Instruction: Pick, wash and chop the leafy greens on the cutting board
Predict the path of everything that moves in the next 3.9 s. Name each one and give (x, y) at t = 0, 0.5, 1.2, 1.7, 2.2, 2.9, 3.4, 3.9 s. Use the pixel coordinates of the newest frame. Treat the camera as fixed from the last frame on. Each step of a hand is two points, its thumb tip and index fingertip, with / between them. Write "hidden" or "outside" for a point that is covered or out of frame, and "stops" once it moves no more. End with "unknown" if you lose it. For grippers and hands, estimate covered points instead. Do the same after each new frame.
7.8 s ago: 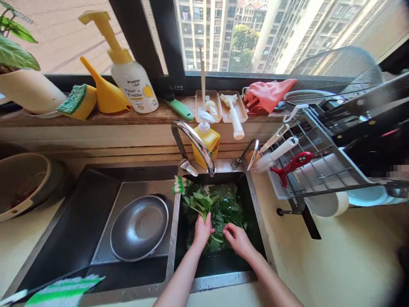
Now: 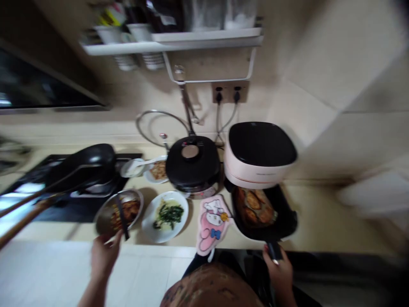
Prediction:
pair of black chopsticks: (122, 217) (119, 212) (274, 236) (328, 255) (300, 222) (297, 229) (307, 225) (308, 220)
right hand: (268, 251)/(270, 247) (260, 257)/(265, 241) (257, 261)/(246, 251) (314, 238)/(306, 239) (296, 215)/(293, 217) (287, 223)/(288, 223) (299, 219)/(296, 219) (300, 214)/(300, 217)

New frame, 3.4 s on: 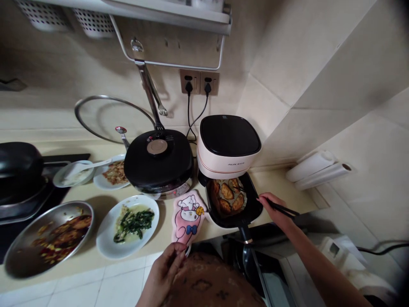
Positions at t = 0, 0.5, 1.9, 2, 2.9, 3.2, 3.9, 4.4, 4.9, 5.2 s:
pair of black chopsticks: (267, 202) (267, 198) (256, 206) (260, 203) (259, 190) (256, 199) (250, 199) (244, 194) (245, 210) (247, 211)
right hand: (261, 199)/(259, 200) (262, 194)/(261, 197) (251, 205)/(248, 204) (256, 201)/(254, 200) (260, 183)/(258, 187) (250, 194)/(247, 196) (242, 195)/(238, 197) (238, 189)/(233, 189) (234, 206)/(230, 211) (237, 205)/(236, 209)

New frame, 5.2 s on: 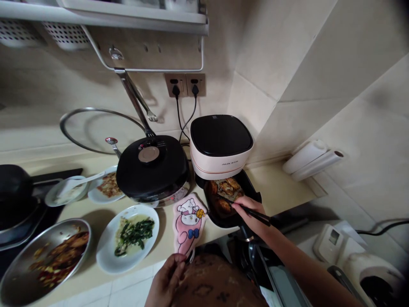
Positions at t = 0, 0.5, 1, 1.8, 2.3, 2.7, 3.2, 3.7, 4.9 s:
pair of black chopsticks: (243, 209) (225, 213) (253, 194) (246, 204) (246, 199) (250, 227) (260, 194) (265, 192) (235, 216)
right hand: (234, 204)/(234, 208) (219, 209)/(219, 215) (246, 189)/(244, 190) (239, 202)/(237, 202) (243, 194)/(241, 195) (240, 223)/(239, 226) (255, 191)/(253, 194) (263, 185)/(261, 189) (230, 202)/(232, 207)

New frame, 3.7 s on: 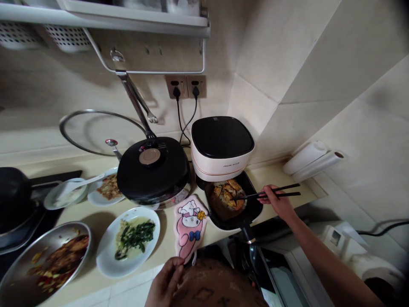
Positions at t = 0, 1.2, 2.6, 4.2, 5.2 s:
air fryer basket: (233, 202) (233, 202) (233, 202) (233, 202) (221, 182)
pair of black chopsticks: (267, 194) (237, 218) (270, 208) (192, 259) hidden
left hand: (183, 267)/(185, 265) (182, 266)/(184, 264) (178, 259)/(181, 258) (187, 242)/(202, 246) unknown
right hand: (264, 187)/(263, 191) (232, 204)/(234, 209) (263, 202)/(262, 206) (230, 265)/(232, 255) (221, 195)/(225, 200)

